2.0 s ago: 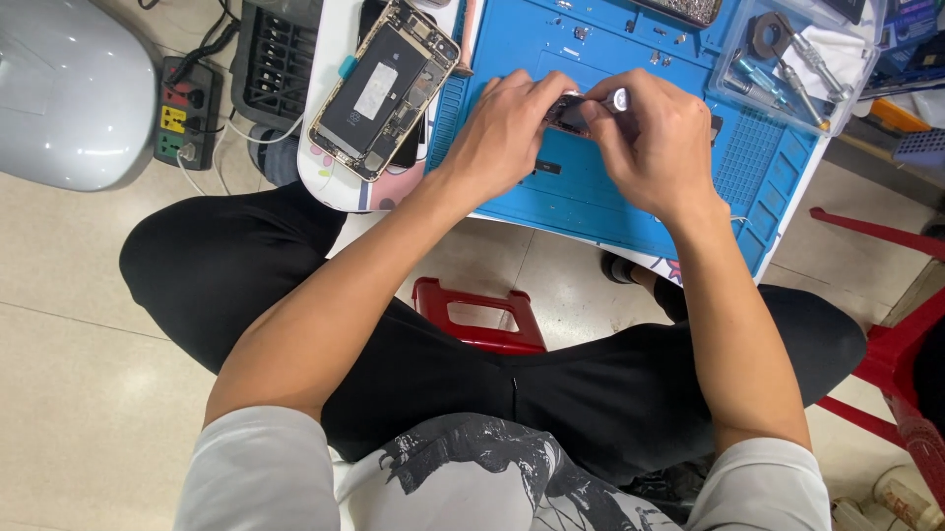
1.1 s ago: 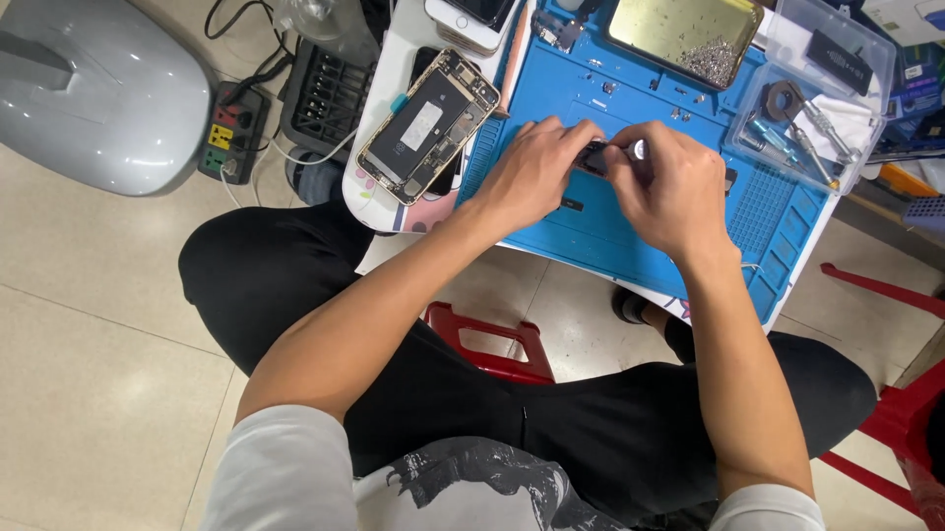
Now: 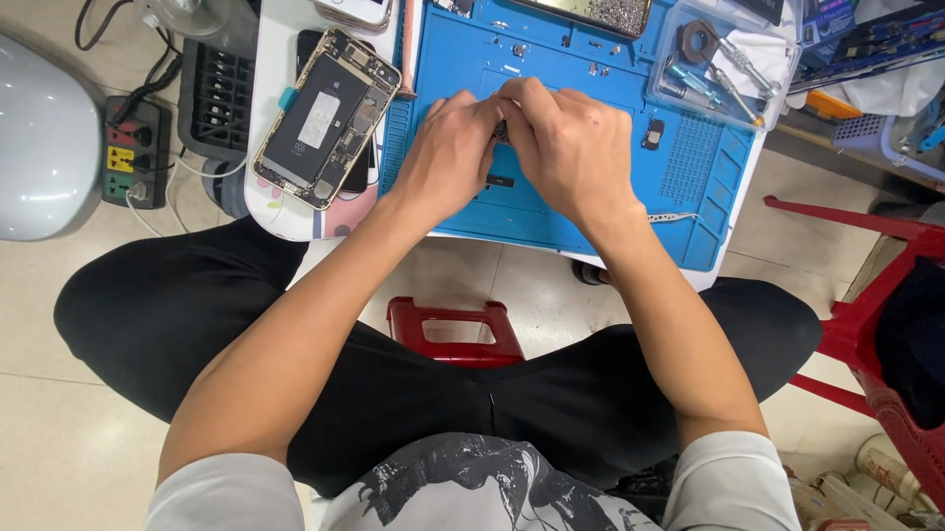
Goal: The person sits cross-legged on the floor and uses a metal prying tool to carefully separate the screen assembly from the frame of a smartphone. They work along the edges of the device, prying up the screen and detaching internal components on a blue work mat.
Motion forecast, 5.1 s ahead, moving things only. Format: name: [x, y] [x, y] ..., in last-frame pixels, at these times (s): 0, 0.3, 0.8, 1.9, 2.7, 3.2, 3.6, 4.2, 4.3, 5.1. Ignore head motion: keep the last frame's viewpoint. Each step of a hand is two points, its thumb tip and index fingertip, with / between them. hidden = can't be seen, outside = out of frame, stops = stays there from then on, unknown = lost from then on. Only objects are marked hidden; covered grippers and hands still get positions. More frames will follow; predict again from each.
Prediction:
rose-gold phone housing: [502, 131] [500, 133] [503, 129] [504, 132] [500, 130] [505, 129] [502, 132] [515, 122] [514, 130] [522, 133]
left hand: [481, 134]/[493, 134] [480, 136]/[495, 132] [481, 135]/[503, 117] [480, 135]/[503, 113] [475, 135]/[504, 112] [476, 133]/[510, 104] [476, 132]/[504, 115] stops
right hand: [513, 98]/[513, 102] [516, 96]/[517, 101] [532, 104]/[519, 94] [526, 99]/[516, 93] [516, 99]/[519, 84] [538, 111]/[521, 99] [527, 101]/[519, 101] [518, 122]/[526, 108] [524, 126]/[524, 113] [541, 138]/[526, 116]

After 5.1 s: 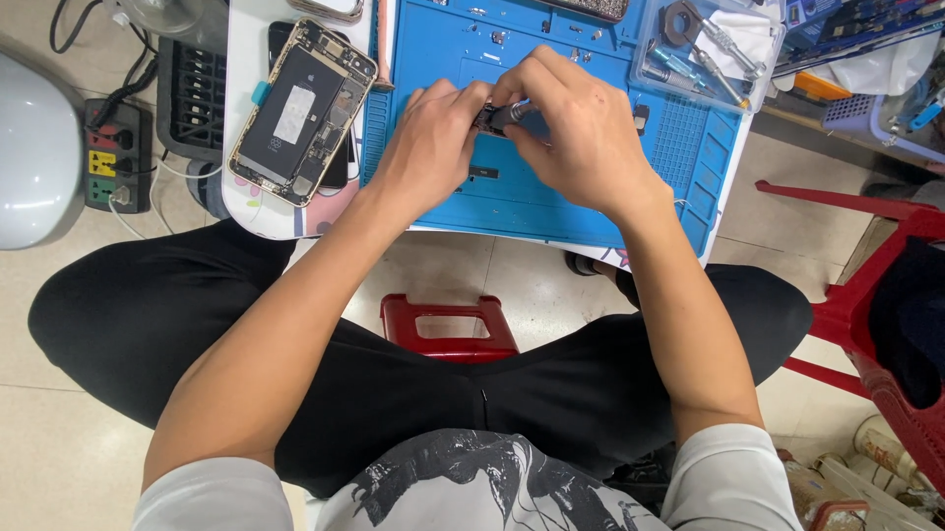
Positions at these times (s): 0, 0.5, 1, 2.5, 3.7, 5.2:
rose-gold phone housing: [505, 121] [545, 126] stops
silver precision screwdriver: [515, 112] [688, 82] [714, 68] hidden hidden hidden
curved metal tweezers: [679, 202] [679, 202] [679, 202] [590, 179] [532, 152] [526, 144]
right hand: [523, 124]/[505, 101] [685, 53]/[680, 70] [713, 71]/[718, 59] [532, 168]/[540, 162] [505, 145]/[509, 141] [502, 136]/[503, 138]

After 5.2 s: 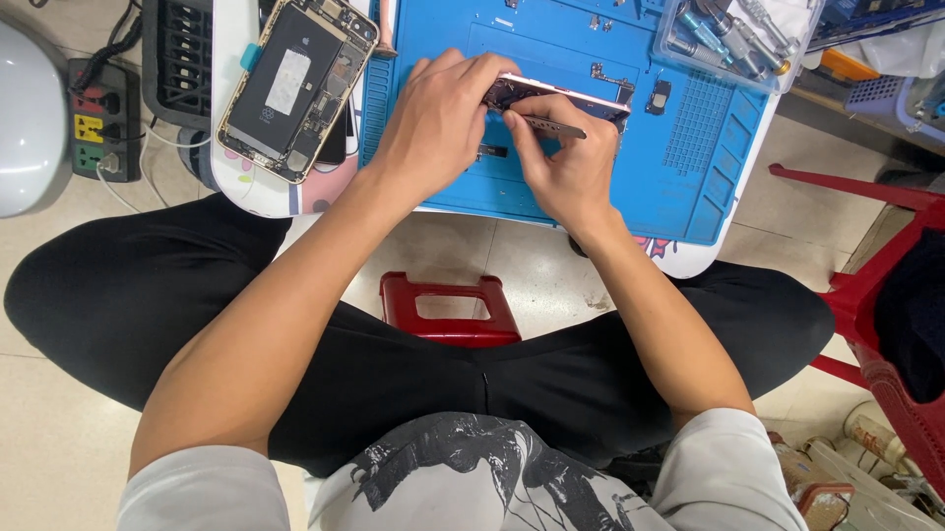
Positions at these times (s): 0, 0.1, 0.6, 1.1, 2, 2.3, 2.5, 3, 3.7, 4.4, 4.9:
rose-gold phone housing: [558, 103] [557, 105] [559, 96] [548, 108] [541, 95] [542, 99] [548, 98] [558, 100] [554, 100] [531, 101] [543, 99]
curved metal tweezers: [543, 124] [543, 124] [553, 121] [640, 170] [743, 157] [772, 159] [743, 154] [574, 128] [579, 133] outside outside
small black flex cable: hidden hidden [511, 90] [511, 90] [511, 90] [511, 90] [511, 90] [511, 90] [512, 110] outside outside
left hand: [473, 105]/[509, 79] [473, 104]/[510, 79] [483, 104]/[514, 74] [487, 104]/[517, 68] [497, 102]/[506, 63] [496, 105]/[512, 64] [488, 113]/[515, 71] [479, 104]/[509, 76] [481, 105]/[515, 67] [482, 96]/[505, 85] [488, 95]/[506, 80]
right hand: [514, 111]/[515, 114] [515, 111]/[515, 115] [524, 114]/[525, 112] [609, 150]/[606, 150] [710, 140]/[703, 144] [734, 134]/[729, 136] [682, 133]/[692, 130] [537, 117]/[540, 107] [538, 117]/[540, 114] outside outside

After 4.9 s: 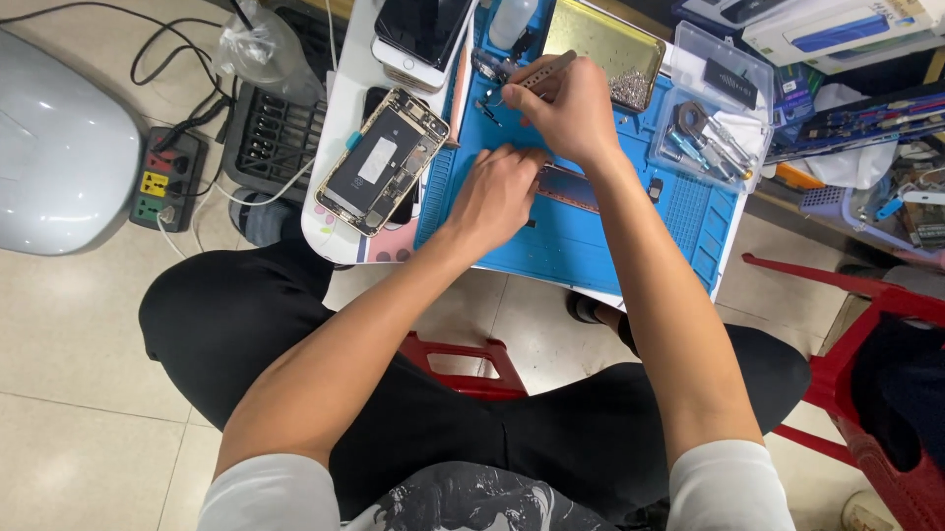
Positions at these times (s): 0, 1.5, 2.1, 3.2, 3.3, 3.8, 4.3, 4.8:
rose-gold phone housing: [567, 189] [591, 181] [583, 194] [556, 194] stops
curved metal tweezers: [537, 75] [755, 236] [751, 234] [735, 236] stops
left hand: [525, 183]/[541, 173] [603, 188]/[587, 155] [599, 170]/[604, 175] [446, 244]/[434, 245] [383, 329]/[341, 304] [376, 378]/[316, 342] [368, 469]/[250, 454] [251, 351]/[205, 341]
right hand: [508, 87]/[514, 100] [760, 236]/[751, 222] [758, 230]/[762, 218] [769, 408]/[792, 397] [733, 412]/[784, 393] [737, 415]/[778, 390] [750, 417]/[786, 400] [766, 423]/[798, 413]

